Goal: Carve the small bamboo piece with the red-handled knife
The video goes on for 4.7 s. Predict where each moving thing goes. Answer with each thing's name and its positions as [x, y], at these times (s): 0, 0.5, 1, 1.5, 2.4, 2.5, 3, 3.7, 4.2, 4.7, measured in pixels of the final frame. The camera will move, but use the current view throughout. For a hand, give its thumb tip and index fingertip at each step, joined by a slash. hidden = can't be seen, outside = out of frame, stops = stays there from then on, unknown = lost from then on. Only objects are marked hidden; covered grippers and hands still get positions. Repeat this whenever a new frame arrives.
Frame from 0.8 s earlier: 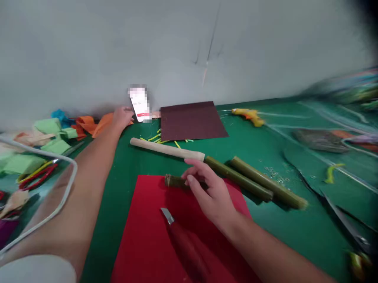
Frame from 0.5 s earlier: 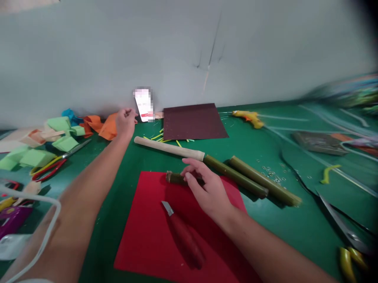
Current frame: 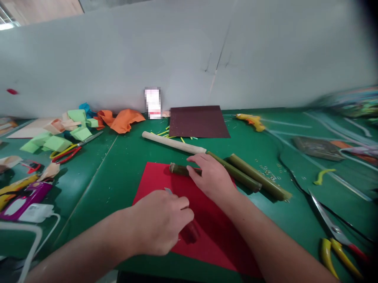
red-handled carving knife: [185, 226] [193, 206] [159, 162] [183, 181] [220, 173] [220, 173] [222, 177] [221, 169] [220, 175] [220, 170]
small green bamboo piece: [184, 171] [186, 170] [185, 182] [194, 181] [185, 182] stops
left hand: [178, 227]/[184, 227] [185, 207]/[193, 196] [164, 162]/[164, 156] [181, 184]/[184, 164] [182, 193]/[180, 177] [180, 187]/[180, 177] [175, 186]/[178, 178] stops
right hand: [191, 165]/[187, 161] [192, 169]/[190, 165] [190, 172]/[187, 161] [191, 176]/[186, 162] [191, 167]/[196, 167] [191, 168]/[195, 167] [185, 174]/[191, 171] [187, 170]/[192, 170] [186, 174]/[189, 170] [188, 171]/[192, 166]

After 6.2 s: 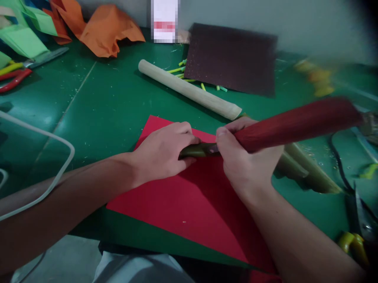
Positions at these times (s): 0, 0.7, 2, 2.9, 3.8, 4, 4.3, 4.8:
red-handled carving knife: [283, 128] [282, 127] [284, 130] [276, 137] [274, 145] [288, 148] [348, 129] [287, 138]
small green bamboo piece: [202, 150] [202, 150] [202, 150] [201, 150] [195, 147] [195, 148] [176, 134] [192, 147]
red paper sheet: [196, 184] [196, 184] [196, 184] [196, 184] [196, 184] [196, 184] [175, 176] [184, 184]
left hand: [191, 156]/[197, 150] [191, 155]/[198, 148] [191, 156]/[196, 149] [193, 155]/[194, 150] [191, 161]/[202, 138] [190, 165]/[195, 133] [165, 151]/[175, 126] [181, 157]/[189, 132]
right hand: [218, 129]/[222, 139] [218, 128]/[222, 137] [216, 132]/[219, 143] [219, 130]/[222, 143] [231, 127]/[230, 136] [236, 126]/[235, 134] [264, 111]/[260, 127] [229, 124]/[230, 136]

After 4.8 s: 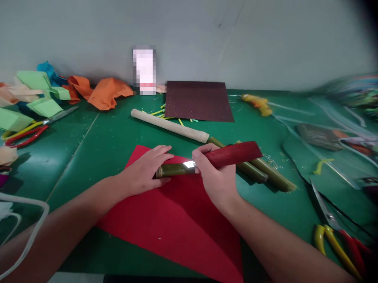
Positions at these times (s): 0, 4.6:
red-handled carving knife: [226, 156] [209, 153]
red paper sheet: [174, 203] [175, 191]
right hand: [192, 151]/[196, 159] [185, 149]/[188, 156]

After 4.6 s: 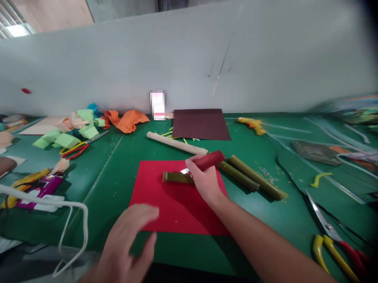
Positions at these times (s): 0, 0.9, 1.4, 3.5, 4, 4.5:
red-handled carving knife: [205, 163] [206, 166] [213, 166] [209, 166] stops

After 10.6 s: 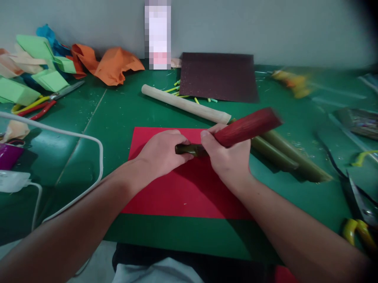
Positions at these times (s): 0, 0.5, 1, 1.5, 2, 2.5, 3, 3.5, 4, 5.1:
red-handled carving knife: [239, 131] [240, 131] [239, 130] [243, 127] [258, 130] [267, 137] [255, 142] [264, 131] [268, 129] [249, 136]
small green bamboo piece: [195, 150] [195, 150] [195, 150] [195, 149] [198, 152] [198, 166] [202, 168] [202, 166] [203, 159] [197, 150]
left hand: [191, 154]/[188, 151] [192, 154]/[188, 151] [192, 153]/[188, 150] [191, 154]/[188, 150] [190, 157]/[189, 150] [186, 158]/[195, 152] [185, 154]/[200, 151] [185, 157]/[197, 146] [187, 158]/[194, 147] [191, 156]/[193, 149]
right hand: [203, 134]/[207, 142] [204, 134]/[206, 141] [203, 133]/[206, 141] [204, 132]/[207, 142] [211, 126]/[213, 139] [219, 129]/[215, 131] [211, 133]/[210, 126] [218, 129]/[218, 139] [220, 129]/[225, 125] [208, 135]/[213, 138]

